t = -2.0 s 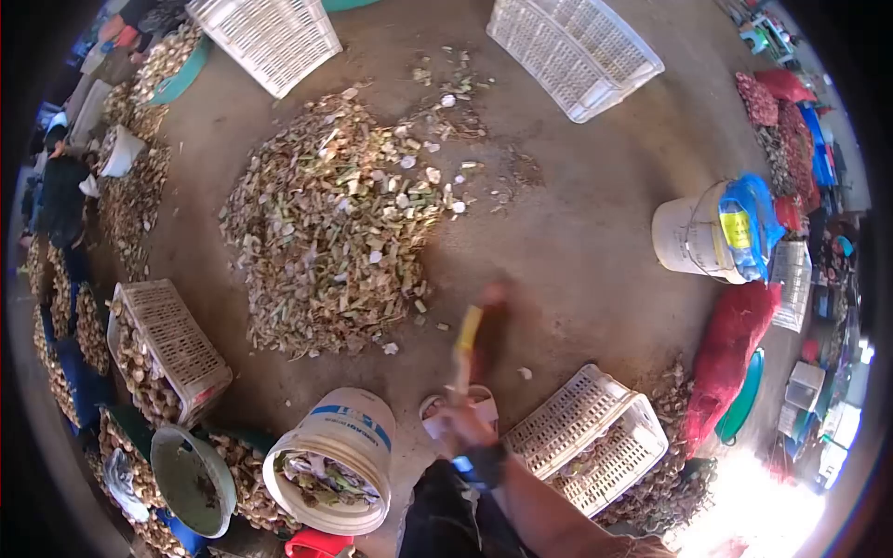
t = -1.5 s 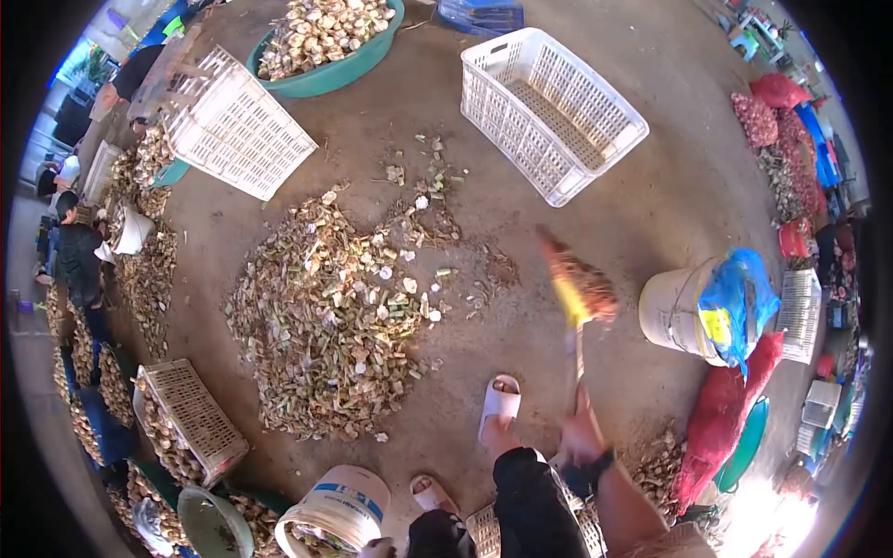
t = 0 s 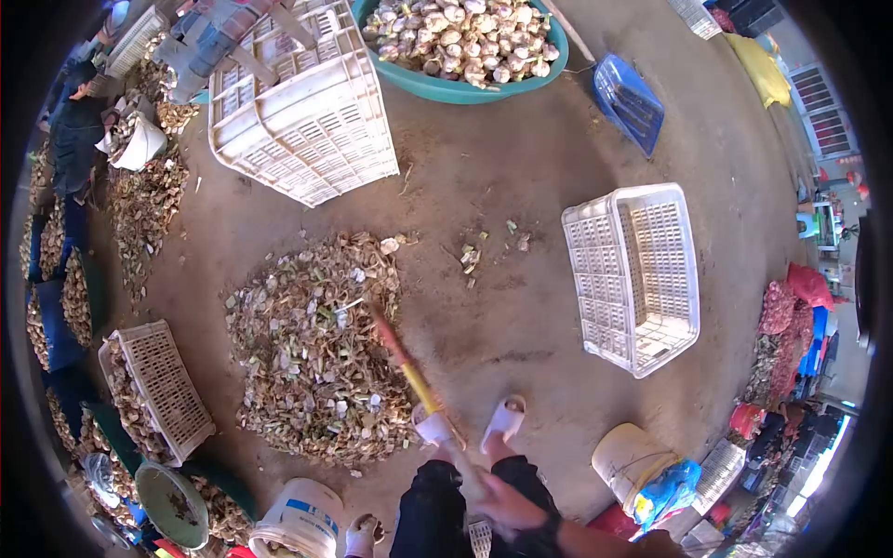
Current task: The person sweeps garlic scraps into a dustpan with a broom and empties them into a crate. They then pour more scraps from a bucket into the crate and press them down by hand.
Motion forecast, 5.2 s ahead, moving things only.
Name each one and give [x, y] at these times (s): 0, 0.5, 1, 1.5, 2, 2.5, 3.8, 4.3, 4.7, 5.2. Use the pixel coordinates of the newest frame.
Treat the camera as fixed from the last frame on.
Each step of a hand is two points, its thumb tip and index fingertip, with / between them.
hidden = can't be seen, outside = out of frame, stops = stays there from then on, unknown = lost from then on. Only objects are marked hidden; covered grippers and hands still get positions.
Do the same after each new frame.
broom with red bristles and yellow head: [417, 382] [465, 293] [386, 292] [372, 329] [441, 198] [415, 123] stops
blue shovel dustpan with wooden handle: [628, 102] [628, 102] [628, 102] [628, 102] [628, 102] [628, 102] [618, 324] [544, 331] [484, 335] [414, 337]
left hand: [370, 518]/[373, 517] [410, 508]/[410, 505] [420, 477]/[423, 476] [385, 459]/[386, 455] [566, 149]/[561, 119] outside [743, 163]/[726, 167] unknown
right hand: [468, 505]/[468, 468] [464, 365]/[472, 355] [475, 362]/[456, 314] [431, 372]/[414, 335] [566, 130]/[545, 146] [664, 129]/[651, 137] [711, 226]/[692, 203] unknown

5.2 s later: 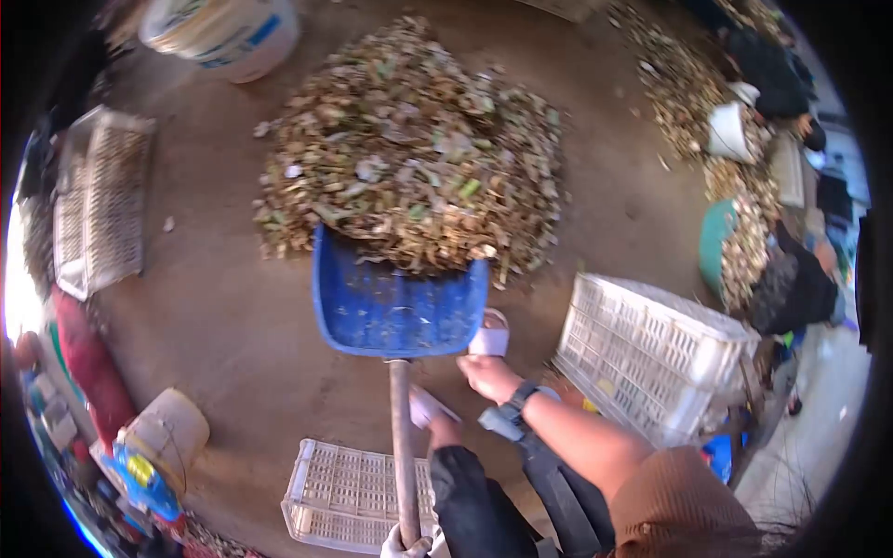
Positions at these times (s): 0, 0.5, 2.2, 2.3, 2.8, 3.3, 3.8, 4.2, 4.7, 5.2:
broom with red bristles and yellow head: [584, 403] [584, 403] hidden [416, 61] [397, 174] [490, 80] [469, 81] [418, 163] [437, 199] [507, 46]
blue shovel dustpan with wooden handle: [400, 300] [362, 302] hidden [397, 291] [406, 266] [376, 271] stops
left hand: [429, 539]/[419, 536] [403, 546]/[398, 533] unknown
right hand: [461, 363]/[464, 371] [594, 446]/[607, 434] unknown

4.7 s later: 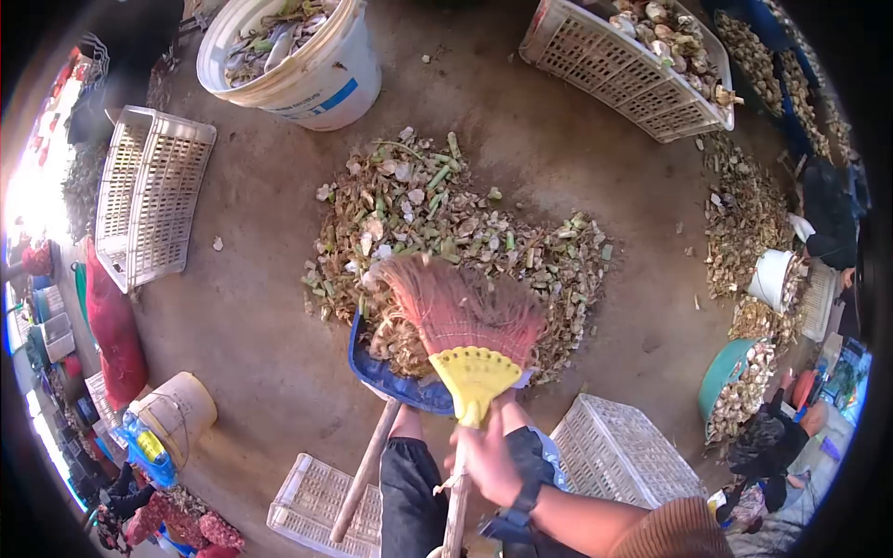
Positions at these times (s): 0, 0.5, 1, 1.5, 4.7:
broom with red bristles and yellow head: [474, 381] [589, 198] [487, 319] [533, 339] [614, 232]
blue shovel dustpan with wooden handle: [405, 371] [405, 371] [405, 371] [409, 369] [342, 520]
left hand: outside/[463, 544] [549, 338]/[542, 337] [537, 446]/[537, 447] [390, 457]/[379, 447] outside
right hand: [466, 421]/[477, 397] [570, 206]/[567, 216] [474, 338]/[474, 339] [519, 357]/[539, 344] outside

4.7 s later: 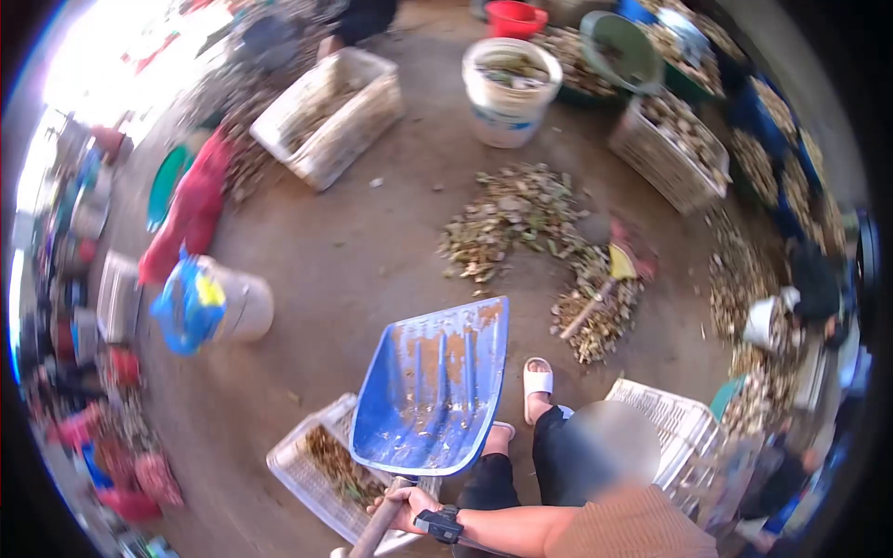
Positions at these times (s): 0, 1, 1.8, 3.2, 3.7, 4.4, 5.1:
broom with red bristles and yellow head: [619, 265] [619, 265] [568, 177] [565, 191] [526, 214] [638, 282] [577, 253]
blue shovel dustpan with wooden handle: [431, 391] [387, 295] [451, 252] [456, 245] [472, 230] [492, 230] [514, 236]
left hand: [364, 556]/[358, 554] [273, 313]/[270, 306] [352, 257]/[346, 250] [338, 254]/[335, 247] [368, 237]/[366, 230] [403, 148]/[404, 149] [431, 153]/[431, 154]
right hand: [390, 486]/[376, 490] [578, 304]/[584, 313] [557, 214]/[572, 210] [559, 211]/[568, 207] [524, 238]/[532, 238] [611, 293]/[621, 297] [552, 270]/[561, 274]

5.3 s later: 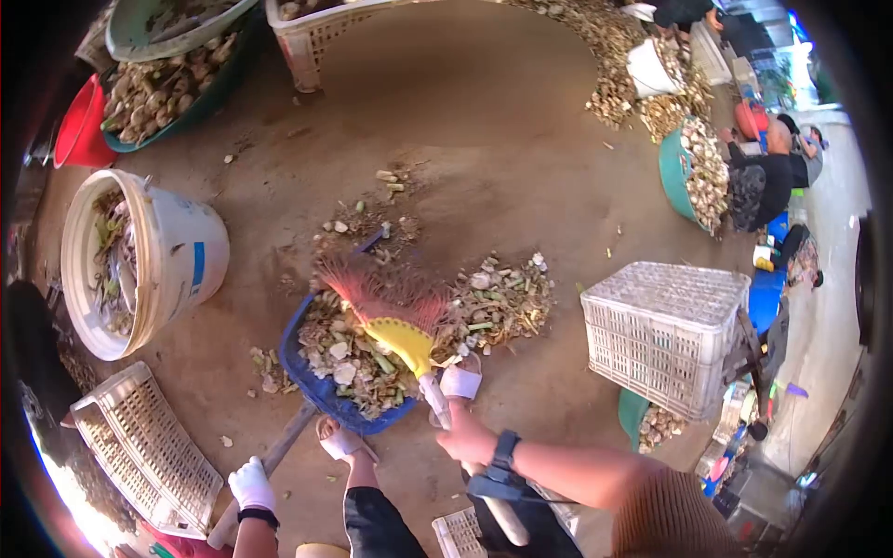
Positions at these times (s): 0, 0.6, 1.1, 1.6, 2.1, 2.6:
broom with red bristles and yellow head: [405, 343] [531, 309] [392, 352] [457, 335] [500, 267] [500, 267]
blue shovel dustpan with wooden handle: [349, 349] [336, 336] [328, 346] [323, 349] [311, 360] [324, 369]
left hand: [259, 475]/[259, 471] [207, 445]/[202, 434] [226, 461]/[226, 456] [260, 485]/[249, 475] [289, 535]/[278, 532] [389, 537]/[383, 538]
right hand: [442, 433]/[449, 413] [497, 348]/[500, 353] [395, 442]/[405, 431] [429, 434]/[446, 424] [360, 425]/[368, 437] [338, 449]/[346, 455]

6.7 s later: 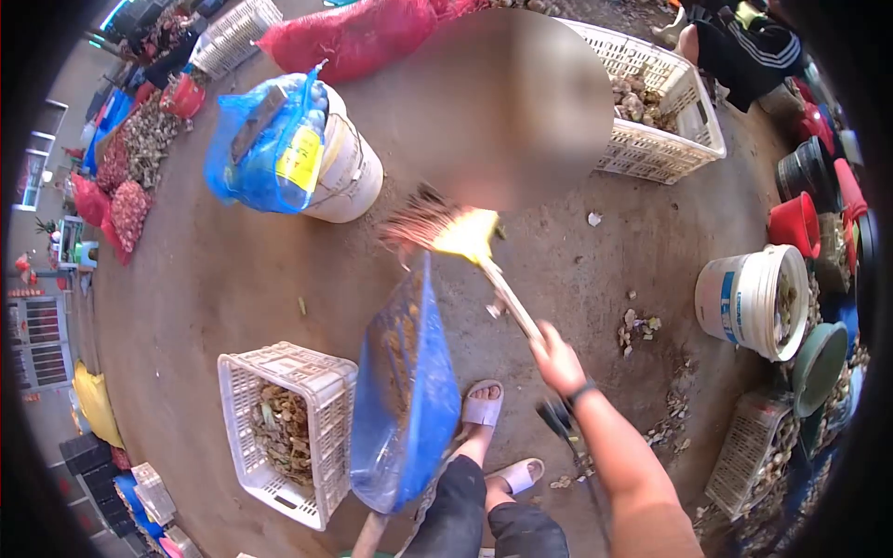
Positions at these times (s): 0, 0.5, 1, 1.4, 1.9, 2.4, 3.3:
broom with red bristles and yellow head: hidden [615, 374] [619, 247] [672, 429] [692, 390] [708, 480] [672, 459]
blue shovel dustpan with wooden handle: hidden [412, 357] [485, 366] [564, 380] [581, 400] [603, 415] [612, 406]

